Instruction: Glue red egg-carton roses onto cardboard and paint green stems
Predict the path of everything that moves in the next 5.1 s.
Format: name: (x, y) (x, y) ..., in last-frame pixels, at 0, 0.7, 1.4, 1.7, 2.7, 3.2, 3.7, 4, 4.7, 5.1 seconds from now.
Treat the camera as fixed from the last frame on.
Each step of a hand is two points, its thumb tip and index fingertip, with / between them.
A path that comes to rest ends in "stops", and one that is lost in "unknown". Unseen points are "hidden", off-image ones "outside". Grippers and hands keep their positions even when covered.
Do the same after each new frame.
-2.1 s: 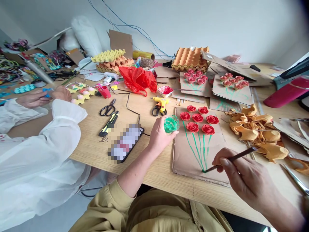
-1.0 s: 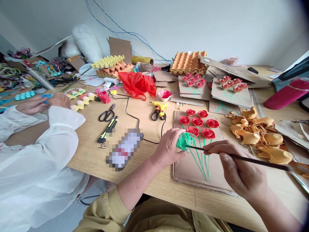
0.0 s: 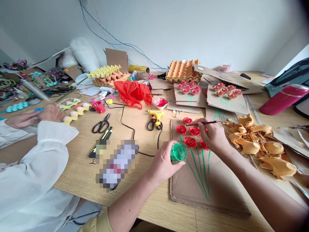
small cup of green paint: (178, 153) (178, 152) (177, 152) (178, 152) (185, 159) (180, 155) stops
long dark paintbrush: (203, 123) (207, 127) (236, 155) (244, 176) (232, 174) (252, 137) (219, 127) (219, 128) (214, 138) (220, 159)
left hand: (182, 162)/(178, 144) (183, 162)/(178, 144) (183, 161)/(178, 144) (183, 161)/(178, 144) (189, 169)/(187, 148) (185, 164)/(181, 145) (184, 163)/(180, 145) stops
right hand: (199, 123)/(195, 126) (201, 129)/(197, 132) (229, 156)/(220, 160) (237, 178)/(230, 186) (217, 174)/(207, 173) (244, 137)/(232, 134) (218, 127)/(212, 127) (216, 128)/(210, 130) (207, 140)/(206, 144) (212, 160)/(210, 165)

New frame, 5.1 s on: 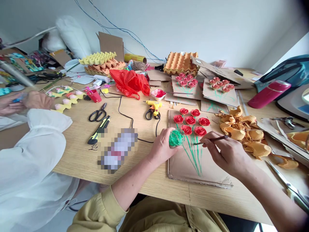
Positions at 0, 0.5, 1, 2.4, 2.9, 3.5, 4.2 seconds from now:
small cup of green paint: (176, 139) (176, 138) (176, 136) (176, 128) (166, 126) (181, 139) (180, 138)
long dark paintbrush: (211, 140) (231, 169) (270, 149) (281, 138) (276, 129) (228, 155) (243, 148)
left hand: (180, 146)/(176, 131) (180, 146)/(176, 130) (181, 145)/(176, 128) (183, 135)/(174, 119) (173, 132)/(163, 118) (186, 147)/(183, 128) (183, 145)/(181, 128)
right hand: (205, 141)/(203, 146) (221, 170)/(216, 177) (280, 148)/(260, 146) (302, 150)/(295, 144) (267, 129)/(268, 121) (204, 151)/(199, 146) (217, 147)/(213, 140)

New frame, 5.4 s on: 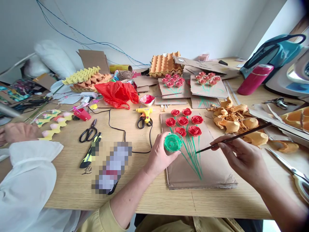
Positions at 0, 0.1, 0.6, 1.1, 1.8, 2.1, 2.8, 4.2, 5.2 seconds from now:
small cup of green paint: (172, 144) (172, 144) (172, 143) (173, 143) (172, 142) (173, 144) (178, 148) (158, 132) (160, 134)
long dark paintbrush: (234, 137) (231, 137) (230, 134) (242, 143) (213, 140) (239, 143) (218, 149) (186, 140) (220, 145)
left hand: (178, 151)/(171, 134) (178, 151)/(171, 135) (178, 151)/(171, 134) (179, 151)/(171, 134) (179, 149)/(169, 132) (181, 152)/(173, 134) (185, 158)/(180, 137) (166, 138)/(154, 124) (167, 139)/(156, 125)
right hand: (220, 145)/(215, 144) (217, 144)/(214, 145) (219, 140)/(216, 140) (230, 150)/(229, 150) (203, 146)/(200, 148) (226, 146)/(220, 140) (192, 153)/(188, 152) (179, 145)/(180, 147) (208, 151)/(203, 153)

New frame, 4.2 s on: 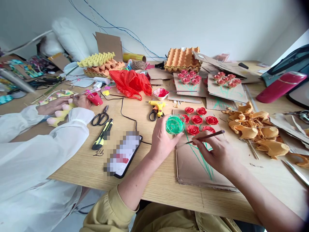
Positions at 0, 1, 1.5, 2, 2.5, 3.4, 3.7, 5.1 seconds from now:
small cup of green paint: (174, 126) (175, 128) (177, 128) (178, 130) (191, 141) (188, 138) (185, 137) (184, 134)
long dark paintbrush: (205, 137) (242, 147) (265, 157) (273, 165) (274, 163) (276, 159) (256, 164) (298, 171)
left hand: (181, 133)/(171, 117) (181, 134)/(173, 118) (182, 135)/(174, 119) (183, 137)/(176, 120) (196, 151)/(192, 129) (193, 148)/(190, 128) (190, 145)/(186, 126) (189, 142)/(184, 124)
right hand: (196, 141)/(197, 143) (226, 152)/(221, 153) (243, 160)/(239, 163) (258, 174)/(256, 173) unknown

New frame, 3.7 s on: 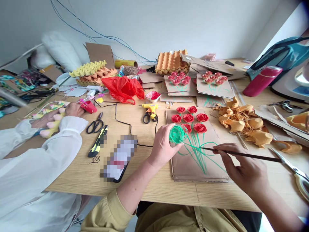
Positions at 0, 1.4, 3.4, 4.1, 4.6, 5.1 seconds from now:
small cup of green paint: (177, 135) (175, 133) (169, 128) (172, 130) (172, 130) (180, 137)
long dark paintbrush: (239, 154) (271, 156) (277, 153) (225, 148) (250, 146) (246, 149)
left hand: (182, 143)/(176, 125) (181, 140)/(174, 123) (175, 136)/(165, 120) (179, 138)/(168, 120) (178, 137)/(168, 121) (185, 146)/(180, 126)
right hand: (222, 154)/(216, 151) (265, 157)/(254, 151) (264, 152)/(249, 147) (212, 153)/(204, 151) (229, 149)/(221, 145) (236, 150)/(227, 146)

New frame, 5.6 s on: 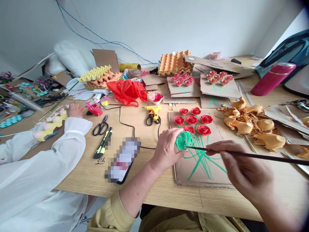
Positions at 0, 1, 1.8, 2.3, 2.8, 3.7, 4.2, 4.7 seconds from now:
small cup of green paint: (183, 141) (176, 134) (176, 134) (172, 133) (171, 132) (173, 134) (169, 131) (171, 131)
long dark paintbrush: (245, 155) (251, 153) (258, 155) hidden hidden (208, 144) hidden hidden
left hand: (187, 149)/(184, 131) (180, 142)/(175, 126) (181, 143)/(173, 124) (177, 140)/(167, 123) (176, 141)/(168, 124) (177, 143)/(169, 125) (174, 138)/(165, 122) (174, 140)/(167, 123)
right hand: (222, 156)/(213, 151) (229, 155)/(221, 154) (258, 156)/(242, 152) unknown

